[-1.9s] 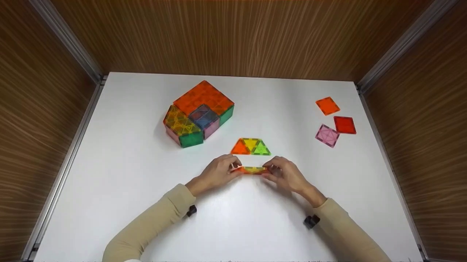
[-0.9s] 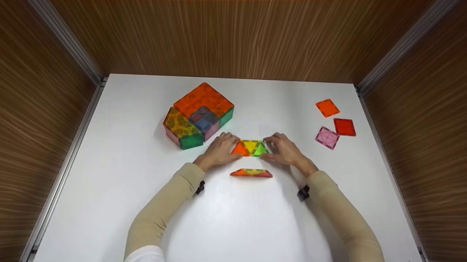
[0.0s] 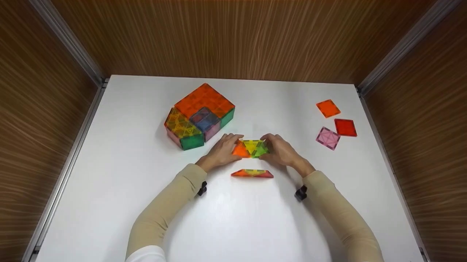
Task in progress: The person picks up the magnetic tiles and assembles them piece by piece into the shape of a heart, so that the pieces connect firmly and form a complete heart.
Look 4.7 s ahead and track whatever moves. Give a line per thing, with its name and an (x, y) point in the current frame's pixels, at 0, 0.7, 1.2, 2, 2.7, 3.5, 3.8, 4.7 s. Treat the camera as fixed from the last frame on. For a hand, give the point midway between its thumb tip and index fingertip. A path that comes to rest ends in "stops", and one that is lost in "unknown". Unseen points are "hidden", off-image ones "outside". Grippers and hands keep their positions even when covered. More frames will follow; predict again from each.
pink square tile: (328, 138) (328, 138) (328, 138) (328, 138) (327, 137) (309, 143) (299, 149) (274, 164)
right hand: (264, 147) (265, 147) (267, 150) (306, 140) (329, 136) (311, 142) (301, 148) (277, 162)

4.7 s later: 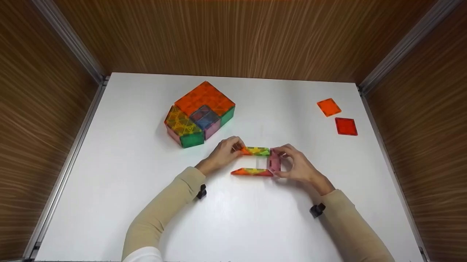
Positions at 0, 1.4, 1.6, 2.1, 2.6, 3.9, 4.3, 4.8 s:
red square tile: (346, 126) (346, 126) (346, 126) (346, 126) (346, 126) (316, 132) (295, 133) (274, 143)
right hand: (277, 161) (313, 139) (327, 133) (349, 124) (352, 123) (318, 133) (299, 135) (278, 147)

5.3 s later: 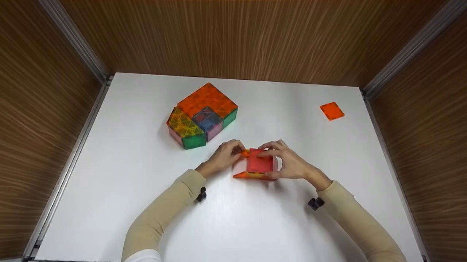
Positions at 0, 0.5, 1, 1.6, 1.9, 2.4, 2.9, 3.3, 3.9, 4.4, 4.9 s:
orange square tile: (332, 111) (332, 111) (332, 111) (331, 111) (331, 110) (331, 111) (330, 111) (327, 114) (311, 124) (290, 127) (265, 138)
left hand: (247, 151) (247, 152) (246, 151) (246, 151) (246, 152) (246, 151) (246, 151) (247, 151) (246, 151) (247, 151) (256, 144)
right hand: (264, 164) (263, 164) (298, 132) (334, 114) (338, 115) (338, 113) (334, 115) (333, 117) (320, 125) (301, 131) (277, 142)

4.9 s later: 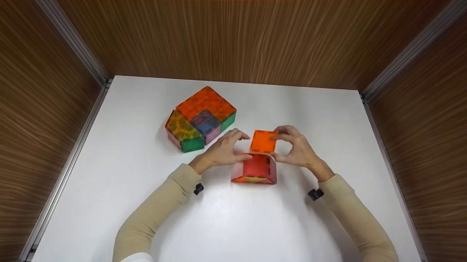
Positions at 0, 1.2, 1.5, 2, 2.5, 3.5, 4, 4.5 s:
red square tile: (257, 166) (257, 166) (257, 166) (256, 165) (255, 168) (253, 174) (250, 169) (250, 164)
orange square tile: (263, 142) (238, 163) (236, 166) (237, 167) (236, 169) (233, 172) (231, 170) (230, 167)
light green triangle tile: hidden hidden hidden hidden hidden (261, 156) (255, 149) (253, 144)
left hand: (255, 147) (246, 160) (243, 166) (243, 168) (242, 169) (239, 162) (235, 159) (233, 158)
right hand: (275, 145) (270, 163) (270, 166) (269, 167) (271, 163) (267, 161) (263, 153) (255, 155)

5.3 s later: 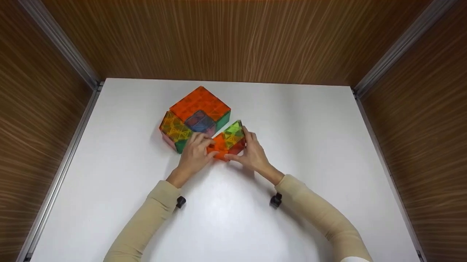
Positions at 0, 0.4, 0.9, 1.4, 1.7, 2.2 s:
orange, yellow and green trapezoid of triangle tiles: (227, 138) (223, 131) stops
red square tile: (237, 148) (234, 141) stops
orange square tile: (219, 155) (215, 150) (213, 147) stops
light green triangle tile: (236, 129) (230, 121) stops
left hand: (221, 147) (219, 141) (217, 139) (203, 138) (194, 138) (196, 137)
right hand: (238, 139) (234, 132) (232, 131) (235, 116) (232, 111) (234, 115)

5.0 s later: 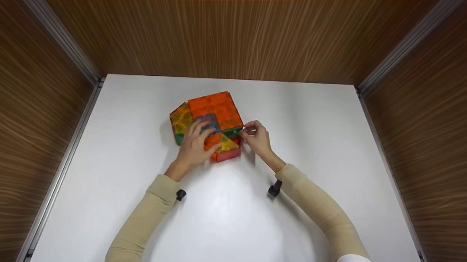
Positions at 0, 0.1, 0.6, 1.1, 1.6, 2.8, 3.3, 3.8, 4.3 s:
pink square tile: hidden (242, 143) (247, 145) (248, 148) stops
light green triangle tile: (233, 133) (233, 133) (233, 133) (233, 133) (234, 135) (244, 133) (248, 133) (250, 134) (234, 135)

